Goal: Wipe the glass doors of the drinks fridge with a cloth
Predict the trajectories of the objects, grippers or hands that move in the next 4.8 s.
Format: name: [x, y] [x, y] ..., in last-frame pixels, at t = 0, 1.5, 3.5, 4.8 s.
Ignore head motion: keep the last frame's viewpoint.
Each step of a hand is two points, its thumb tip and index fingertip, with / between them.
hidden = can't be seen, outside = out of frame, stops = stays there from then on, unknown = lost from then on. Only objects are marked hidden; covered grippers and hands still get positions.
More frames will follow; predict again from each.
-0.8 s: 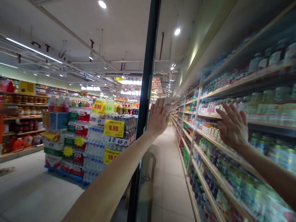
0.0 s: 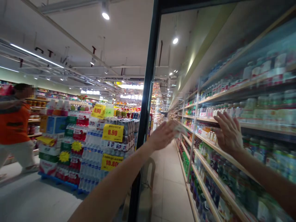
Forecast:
crumpled pale cloth: [178, 128] [233, 91] [240, 108] [182, 133]
dark-framed glass fridge door: [217, 145] [215, 136] [212, 140] [215, 145]
left hand: [173, 139]/[179, 132] [165, 136]/[164, 124] stops
right hand: [215, 129]/[214, 116] [223, 103]/[227, 91] [216, 119]/[216, 108] [191, 137]/[182, 130]

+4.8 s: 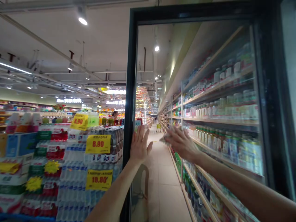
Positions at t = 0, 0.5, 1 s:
crumpled pale cloth: [167, 137] [177, 122] [194, 120]
right hand: [177, 139]/[168, 134] [181, 131]/[174, 124] [196, 132]/[191, 123]

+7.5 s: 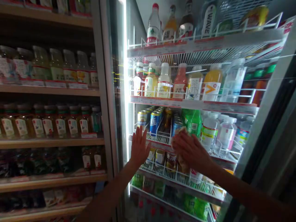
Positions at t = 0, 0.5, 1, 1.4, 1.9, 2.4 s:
crumpled pale cloth: [180, 137] [203, 151] [205, 165] [175, 134] [161, 132] [141, 140]
left hand: [150, 142]/[148, 130] [150, 149]/[150, 137] [150, 152]/[150, 142] [144, 158]/[149, 148] [132, 159]/[141, 151] [132, 151]/[136, 140]
right hand: [182, 148]/[174, 141] [201, 153]/[195, 145] [201, 168]/[197, 156] [171, 144]/[168, 132] [158, 143]/[153, 133] [140, 149]/[133, 141]

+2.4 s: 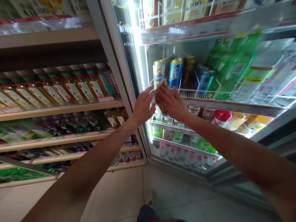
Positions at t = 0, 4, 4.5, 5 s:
crumpled pale cloth: [163, 94] hidden [241, 110] [219, 134]
left hand: [155, 106]/[159, 93] [175, 104]/[175, 94] [179, 107]/[177, 98] [179, 123]/[179, 118]

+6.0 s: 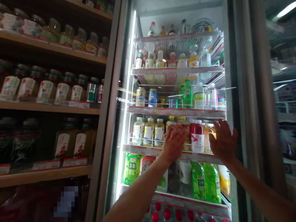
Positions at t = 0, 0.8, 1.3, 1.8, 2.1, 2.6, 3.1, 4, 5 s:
crumpled pale cloth: [179, 128] [121, 127] [125, 130] [122, 132] [163, 151] [161, 160] [149, 158] [170, 151] [178, 179]
left hand: [180, 140]/[186, 130] [133, 133]/[129, 123] [136, 141]/[134, 131] [132, 142]/[130, 132] [163, 166]/[169, 158] [160, 174]/[167, 167] [148, 173]/[155, 164] [169, 167]/[176, 159] [171, 193]/[182, 187]
right hand: [209, 134]/[214, 121] [210, 135]/[213, 124] [211, 137]/[214, 125] [211, 140]/[214, 128] [211, 140]/[214, 128] [212, 142]/[215, 130] [212, 144]/[215, 132] [214, 153]/[216, 139] [215, 158]/[216, 144]

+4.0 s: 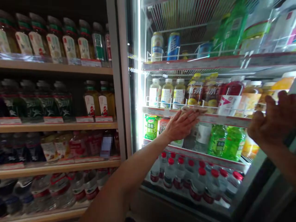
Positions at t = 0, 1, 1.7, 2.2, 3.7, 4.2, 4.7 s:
crumpled pale cloth: [192, 112] [197, 137] [177, 151] [166, 141] [169, 112] [169, 104] [187, 107]
left hand: [188, 126]/[198, 119] [188, 146]/[201, 144] [168, 159]/[177, 159] [163, 152]/[171, 148] [171, 125]/[177, 116] [173, 117]/[176, 106] [183, 121]/[193, 112]
right hand: [256, 114]/[268, 95] [254, 120]/[264, 103] [241, 132]/[256, 119] [242, 132]/[257, 119] [241, 134]/[253, 120] stops

